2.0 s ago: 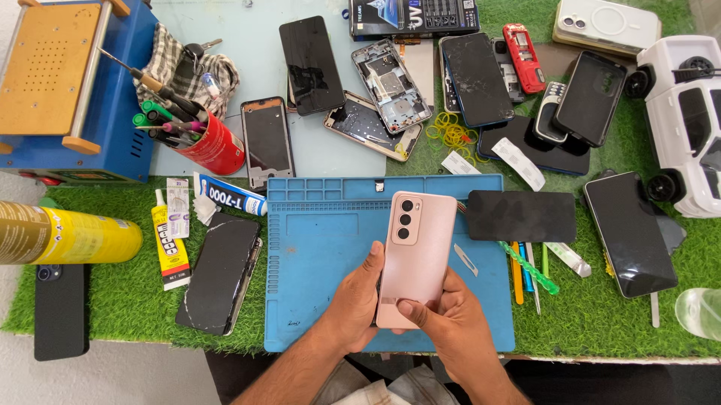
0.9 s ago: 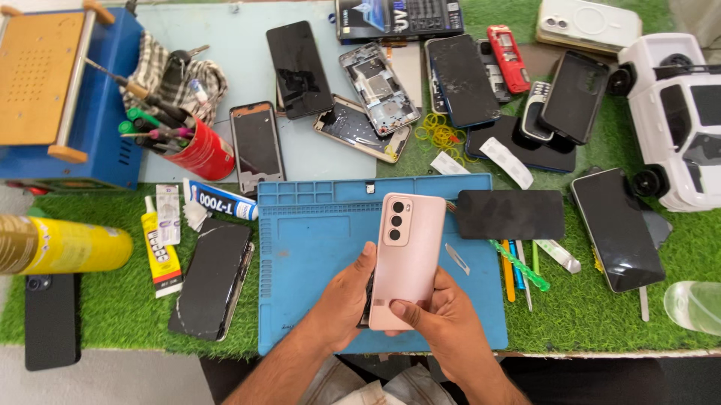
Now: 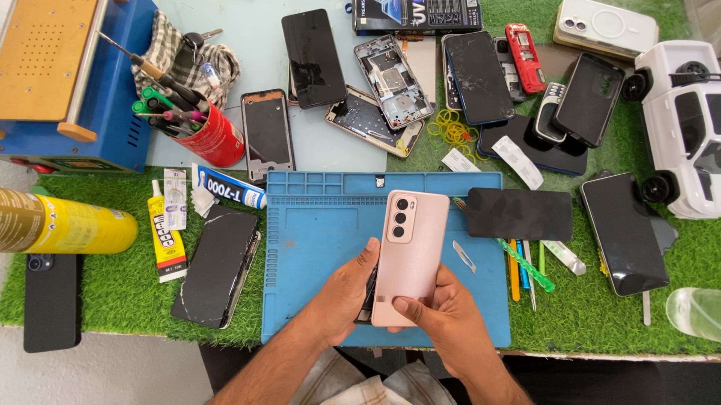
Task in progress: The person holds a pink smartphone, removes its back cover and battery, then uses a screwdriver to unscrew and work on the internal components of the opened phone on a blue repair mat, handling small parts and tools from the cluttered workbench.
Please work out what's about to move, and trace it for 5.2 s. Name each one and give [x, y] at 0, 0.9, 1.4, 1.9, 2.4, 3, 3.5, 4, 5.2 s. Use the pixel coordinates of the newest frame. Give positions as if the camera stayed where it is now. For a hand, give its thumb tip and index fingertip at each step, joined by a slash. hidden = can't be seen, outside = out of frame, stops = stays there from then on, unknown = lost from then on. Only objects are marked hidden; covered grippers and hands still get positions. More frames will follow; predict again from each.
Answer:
pink phone back cover: [411, 259] [412, 256] [400, 255] [405, 260] [373, 284] [388, 284] [422, 287] [422, 288] [417, 295]
smartphone body with exposed internals: [371, 288] [377, 271] [368, 237] [381, 292] [390, 261] [387, 232] [421, 227] [416, 223] [377, 299]
left hand: [367, 240]/[409, 265] [362, 241]/[405, 256] [352, 251]/[395, 256] [364, 257]/[403, 269] [345, 257]/[403, 245] [347, 262]/[398, 247] [375, 267]/[417, 273] [367, 271]/[414, 264] [366, 278]/[411, 286]
right hand: [399, 299]/[399, 271] [404, 296]/[402, 266] [403, 296]/[401, 279] [419, 298]/[415, 276] [385, 339]/[392, 308] [397, 336]/[392, 308] [411, 301]/[400, 292] [415, 300]/[405, 288] [404, 308]/[397, 299]

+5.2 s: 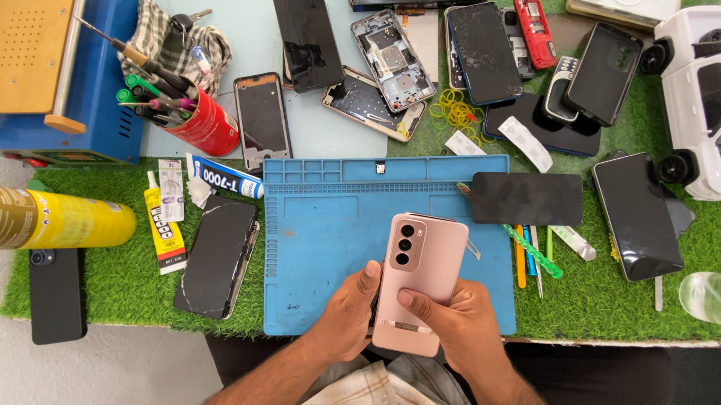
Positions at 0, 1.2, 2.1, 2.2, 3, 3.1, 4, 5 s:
pink phone back cover: [419, 285] [543, 232] [581, 217] [574, 217] [575, 242] stops
smartphone body with exposed internals: [380, 287] [381, 211] [369, 187] [368, 184] [347, 164] [348, 165] [342, 180] [480, 253]
left hand: [368, 266]/[415, 274] [340, 196]/[396, 194] [335, 181]/[383, 168] [336, 182]/[381, 166] [332, 198]/[351, 160] [334, 199]/[348, 160] [344, 213]/[329, 157] [391, 298]/[389, 293]
right hand: [408, 296]/[400, 286] [529, 235]/[543, 208] [572, 240]/[589, 217] [554, 235]/[580, 212] [350, 212]/[342, 175] [355, 207]/[344, 173] [352, 225]/[372, 171] [489, 309]/[515, 234]

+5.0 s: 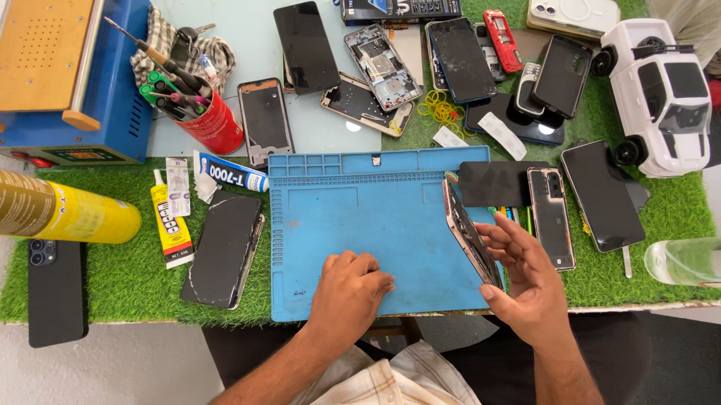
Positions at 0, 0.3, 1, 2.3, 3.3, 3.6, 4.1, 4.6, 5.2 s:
smartphone body with exposed internals: [471, 236] [506, 226] [470, 240] [426, 238] [450, 243] [445, 245] [441, 246] [438, 247] [428, 246]
left hand: [389, 289]/[387, 284] [383, 290]/[383, 290] [335, 255]/[332, 250] [434, 303]/[444, 272] [423, 300]/[418, 222] [422, 303]/[424, 222] [415, 309]/[427, 233] [417, 308]/[425, 233] [405, 310]/[415, 233]
right hand: [483, 286]/[500, 217] [552, 247]/[486, 219] [514, 261]/[453, 232] [459, 243]/[404, 252] [456, 283]/[453, 226] [437, 287]/[450, 228] [434, 286]/[448, 227] [431, 287]/[444, 226] [420, 278]/[435, 225]

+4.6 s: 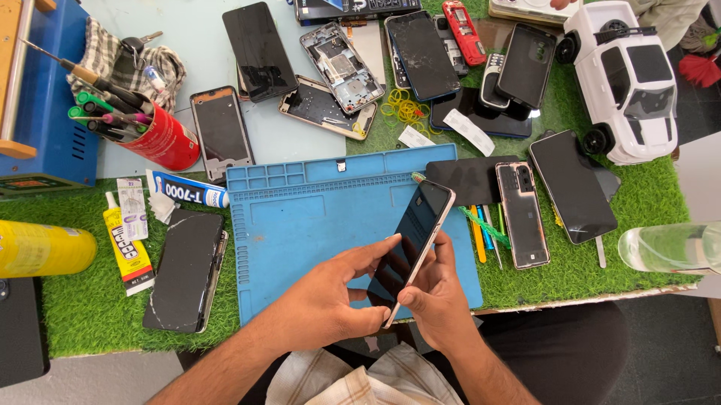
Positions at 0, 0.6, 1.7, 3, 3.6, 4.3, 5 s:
smartphone body with exposed internals: [410, 250] [401, 249] [380, 253] [387, 244] [383, 250] [361, 257] [360, 263]
left hand: [389, 316]/[397, 237] [377, 319]/[387, 237] [395, 342]/[393, 303] [371, 318]/[351, 240] [369, 318]/[348, 245] [375, 318]/[338, 240] [368, 323]/[343, 243]
right hand: [403, 293]/[418, 226] [393, 283]/[409, 225] [413, 259]/[369, 248] [424, 255]/[387, 249] [428, 258]/[385, 251] [375, 294]/[366, 255] [383, 309]/[381, 251]

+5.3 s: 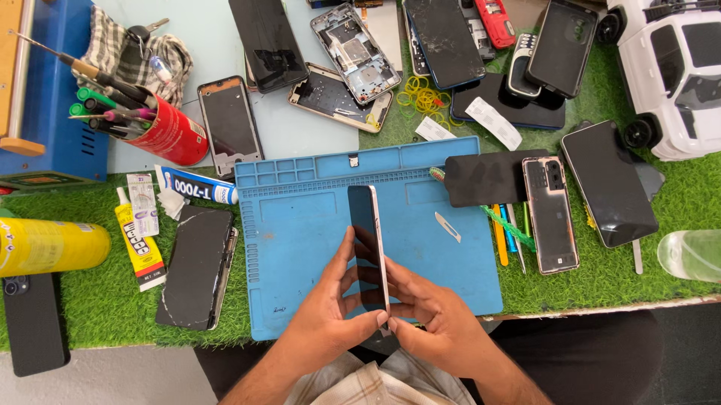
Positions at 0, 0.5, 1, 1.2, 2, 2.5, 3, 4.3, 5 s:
smartphone body with exposed internals: [370, 254] [366, 255] [364, 259] [362, 259] [369, 256] [366, 259] [375, 254] [348, 258] [543, 217]
left hand: [380, 314]/[350, 232] [380, 320]/[341, 227] [376, 320]/[340, 227] [373, 321]/[343, 227] [349, 328]/[348, 230] [344, 329]/[349, 236] [351, 325]/[347, 232] [328, 271]/[362, 238] [405, 383]/[415, 371]
right hand: [395, 324]/[380, 259] [395, 324]/[378, 261] [388, 328]/[376, 255] [378, 327]/[379, 249] [399, 330]/[385, 249] [404, 331]/[392, 252] [406, 330]/[388, 250] [395, 329]/[379, 265] [600, 243]/[599, 223]

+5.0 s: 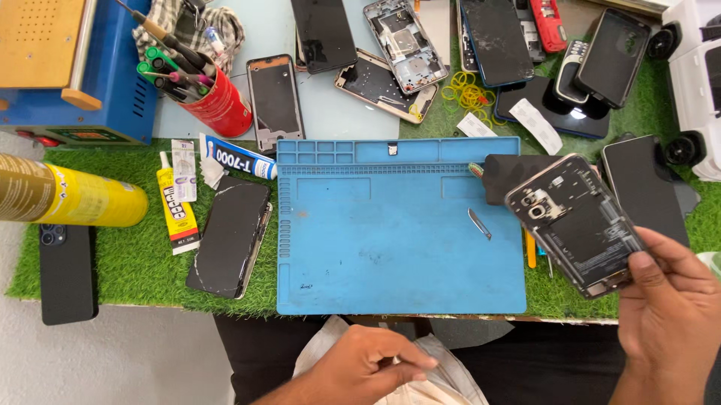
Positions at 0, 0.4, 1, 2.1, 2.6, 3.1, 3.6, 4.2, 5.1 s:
smartphone body with exposed internals: [576, 225] [406, 256] stops
green toothbrush: [477, 170] [477, 170] [527, 220] [567, 135] [558, 166] stops
lime green screwdriver: [561, 223] [561, 223] [561, 223] [561, 223] [561, 223] [561, 217] [525, 217] [476, 268] [478, 280]
left hand: [419, 374]/[429, 364] [334, 293]/[323, 290] [368, 294]/[356, 245] [358, 282]/[348, 240] [351, 285]/[344, 246] [351, 281]/[344, 245] [374, 261]/[375, 240] [421, 232]/[435, 207] [403, 231]/[415, 229]
right hand: [629, 257]/[630, 238] [448, 241]/[436, 229] [526, 235]/[535, 219] [575, 166]/[581, 161] [536, 235]/[551, 226] [535, 233]/[547, 235] [526, 247]/[512, 247] [492, 276]/[466, 286] [493, 279]/[466, 279]

